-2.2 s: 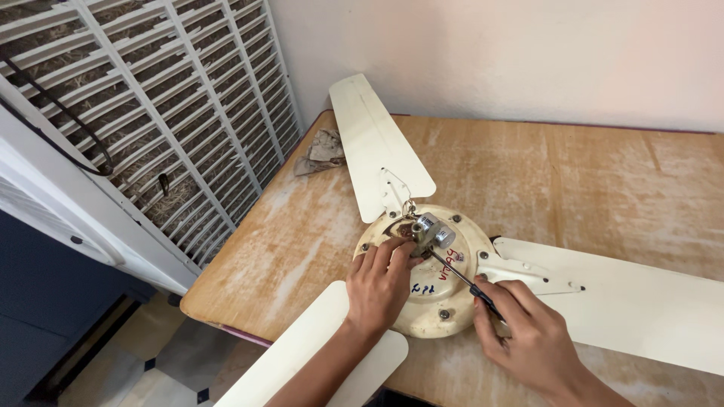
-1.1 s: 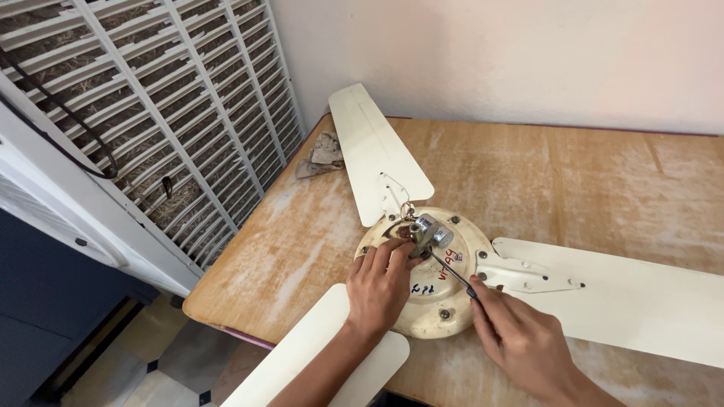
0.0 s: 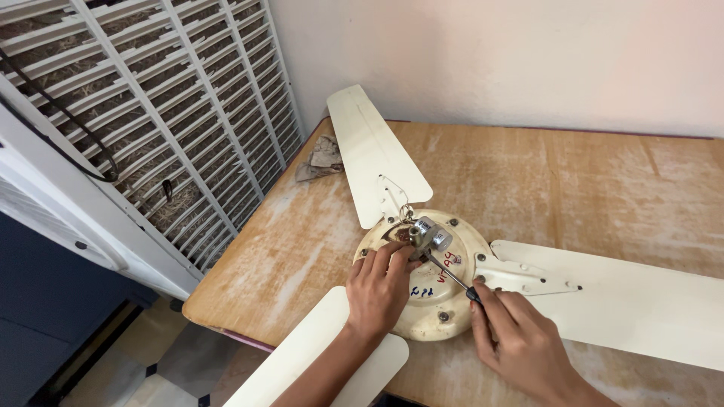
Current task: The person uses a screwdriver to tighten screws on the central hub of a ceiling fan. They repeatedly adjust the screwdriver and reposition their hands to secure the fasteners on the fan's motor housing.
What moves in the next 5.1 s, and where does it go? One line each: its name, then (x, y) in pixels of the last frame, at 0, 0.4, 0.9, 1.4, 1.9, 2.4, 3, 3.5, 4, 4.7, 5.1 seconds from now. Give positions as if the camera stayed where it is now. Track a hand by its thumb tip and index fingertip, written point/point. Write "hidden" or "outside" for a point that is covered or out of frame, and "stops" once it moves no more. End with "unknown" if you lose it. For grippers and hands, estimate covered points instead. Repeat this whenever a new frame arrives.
right hand: (477, 308)/(479, 282) (478, 309)/(478, 282) (483, 315)/(473, 286) (494, 317)/(472, 288) (479, 317)/(471, 287) (487, 318)/(472, 298) (485, 313)/(473, 293) (489, 307)/(480, 284) stops

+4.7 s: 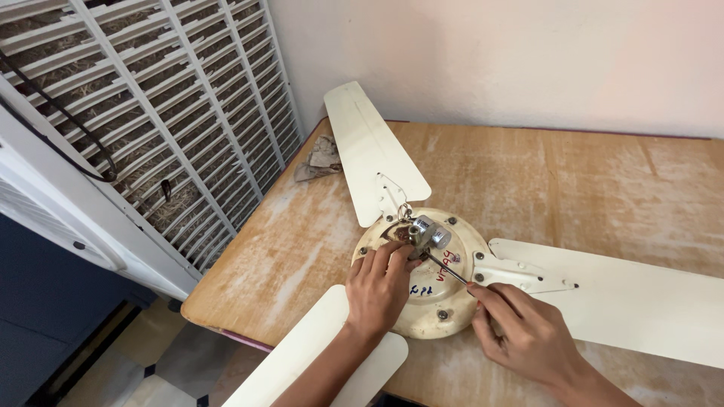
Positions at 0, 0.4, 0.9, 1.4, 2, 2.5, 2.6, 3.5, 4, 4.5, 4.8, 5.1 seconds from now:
right hand: (482, 307)/(475, 284) (482, 307)/(476, 283) (484, 305)/(475, 282) (485, 304)/(474, 280) (488, 303)/(477, 276) (484, 303)/(476, 273) (483, 302)/(473, 274) (498, 299)/(481, 272) (483, 300)/(473, 278) stops

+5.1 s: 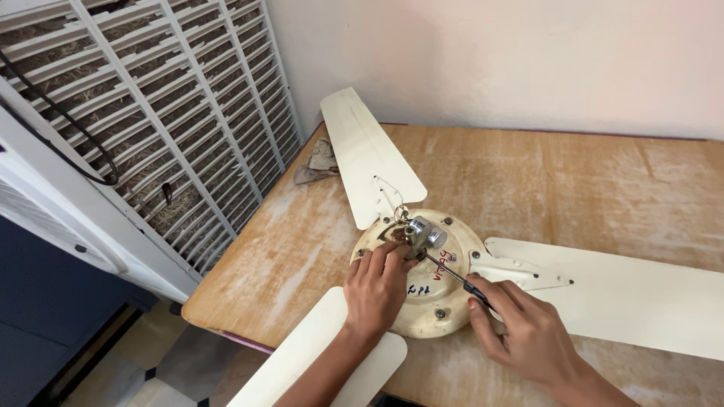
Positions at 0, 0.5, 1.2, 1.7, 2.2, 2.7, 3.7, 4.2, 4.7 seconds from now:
right hand: (478, 304)/(473, 278) (482, 310)/(468, 284) (475, 303)/(470, 279) (491, 309)/(470, 280) (483, 303)/(474, 277) (480, 302)/(475, 275) (479, 302)/(474, 278) (492, 301)/(474, 279) (481, 302)/(476, 276)

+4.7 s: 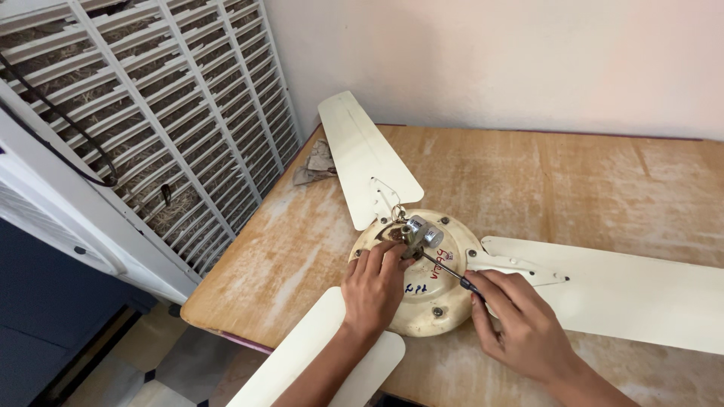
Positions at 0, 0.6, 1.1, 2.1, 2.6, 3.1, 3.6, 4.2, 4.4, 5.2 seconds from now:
right hand: (478, 300)/(473, 275) (480, 304)/(468, 275) (471, 305)/(463, 278) (472, 311)/(463, 294) (475, 293)/(473, 278) (479, 293)/(477, 277) (476, 296)/(477, 282) (466, 296)/(473, 277) (467, 298)/(471, 280) (462, 294)/(467, 272)

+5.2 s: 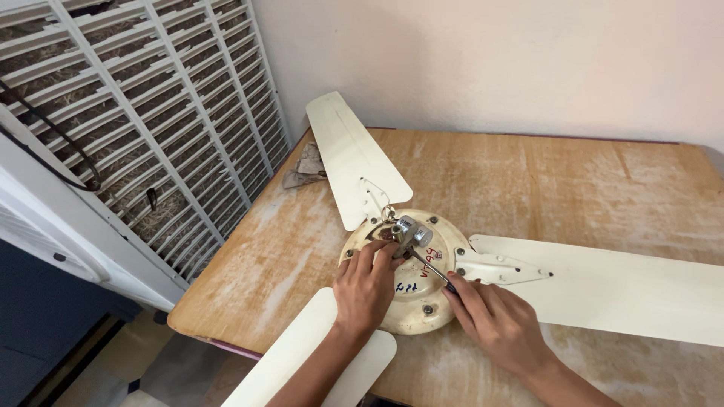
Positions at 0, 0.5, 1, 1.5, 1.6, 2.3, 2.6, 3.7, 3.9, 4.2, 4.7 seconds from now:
right hand: (451, 293)/(455, 271) (461, 299)/(455, 281) (452, 303)/(454, 283) (459, 309)/(448, 298) (462, 311)/(448, 298) (456, 308)/(456, 296) (455, 306)/(459, 292) (473, 309)/(459, 290) (468, 304)/(459, 286) (469, 298)/(473, 283) (481, 307)/(468, 298)

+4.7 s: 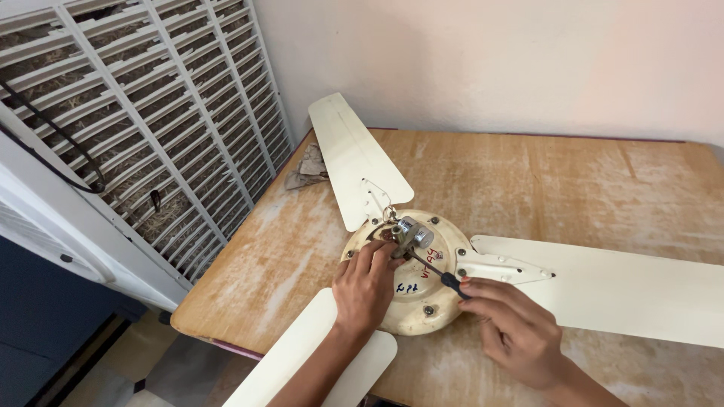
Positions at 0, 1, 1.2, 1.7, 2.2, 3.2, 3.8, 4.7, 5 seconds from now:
left hand: (398, 258)/(390, 246) (398, 258)/(390, 246) (398, 258)/(390, 246) (400, 261)/(391, 246) (407, 260)/(392, 238) (406, 257)/(388, 230) stops
right hand: (482, 308)/(469, 299) (473, 303)/(465, 292) (464, 308)/(458, 295) (498, 276)/(505, 263) (499, 271)/(505, 249) (473, 293)/(473, 274) (461, 300)/(461, 284) (454, 306)/(453, 289) (453, 307)/(452, 290)

